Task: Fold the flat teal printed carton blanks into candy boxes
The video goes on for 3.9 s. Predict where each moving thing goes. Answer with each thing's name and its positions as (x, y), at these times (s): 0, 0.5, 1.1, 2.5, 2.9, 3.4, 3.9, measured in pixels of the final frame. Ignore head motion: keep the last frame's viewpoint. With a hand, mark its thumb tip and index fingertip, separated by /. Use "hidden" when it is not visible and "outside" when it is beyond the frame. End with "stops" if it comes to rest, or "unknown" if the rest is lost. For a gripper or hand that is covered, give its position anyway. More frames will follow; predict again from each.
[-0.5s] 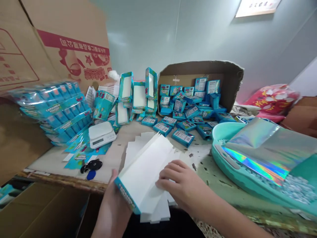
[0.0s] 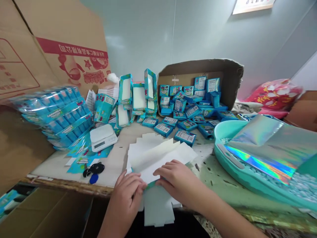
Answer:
teal printed candy carton: (158, 162) (159, 166) (160, 162) (127, 156) (139, 154) (151, 163) (154, 161)
left hand: (143, 183)/(147, 189) (141, 175)/(148, 174) (158, 181)/(155, 183) (125, 175)/(136, 156) (148, 181)/(148, 162) (147, 173)/(145, 177) (155, 173)/(151, 177)
right hand: (156, 181)/(153, 179) (154, 193)/(149, 170) (167, 181)/(171, 172) (154, 197)/(158, 149) (174, 158)/(166, 153) (164, 179)/(167, 167) (166, 173)/(172, 169)

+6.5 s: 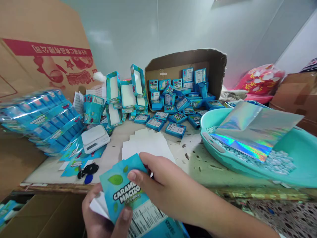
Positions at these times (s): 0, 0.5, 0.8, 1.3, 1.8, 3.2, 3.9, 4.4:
teal printed candy carton: (141, 208) hidden (112, 174) (152, 174) (150, 174) (151, 165) (147, 160) (149, 161)

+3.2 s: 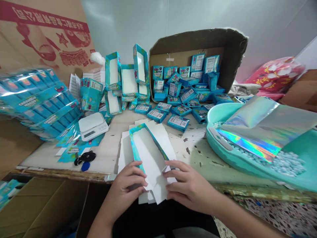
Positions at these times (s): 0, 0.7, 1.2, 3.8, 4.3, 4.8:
teal printed candy carton: (150, 157) (147, 152) (148, 154) (113, 73) (126, 66) (127, 75)
left hand: (145, 185)/(147, 187) (152, 173)/(156, 165) (172, 196)/(158, 165) (119, 103)/(110, 106) (125, 71)/(120, 67) (141, 155)/(130, 146)
right hand: (168, 195)/(169, 192) (172, 177)/(165, 171) (175, 173)/(164, 165) (175, 151)/(168, 152) (164, 129)/(159, 130) (166, 156)/(166, 141)

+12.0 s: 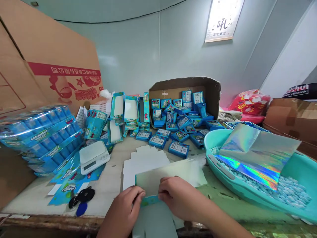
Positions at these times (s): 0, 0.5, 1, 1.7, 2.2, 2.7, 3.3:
teal printed candy carton: (166, 180) (164, 177) (165, 176) (166, 176) (150, 170) (152, 192) (148, 183)
left hand: (142, 192)/(146, 198) (139, 186)/(152, 180) (160, 193)/(160, 192) (163, 193)/(158, 194) unknown
right hand: (162, 195)/(164, 204) (162, 195)/(155, 186) (166, 193)/(161, 193) (171, 191)/(171, 193) (158, 204)/(163, 163) (158, 192)/(150, 174) (161, 199)/(163, 190)

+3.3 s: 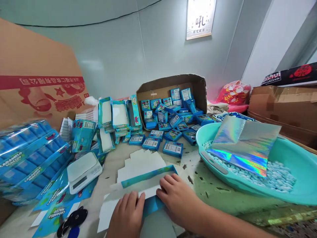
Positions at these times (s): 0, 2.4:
teal printed candy carton: (144, 192) outside
right hand: (159, 206)/(160, 196) outside/(152, 224)

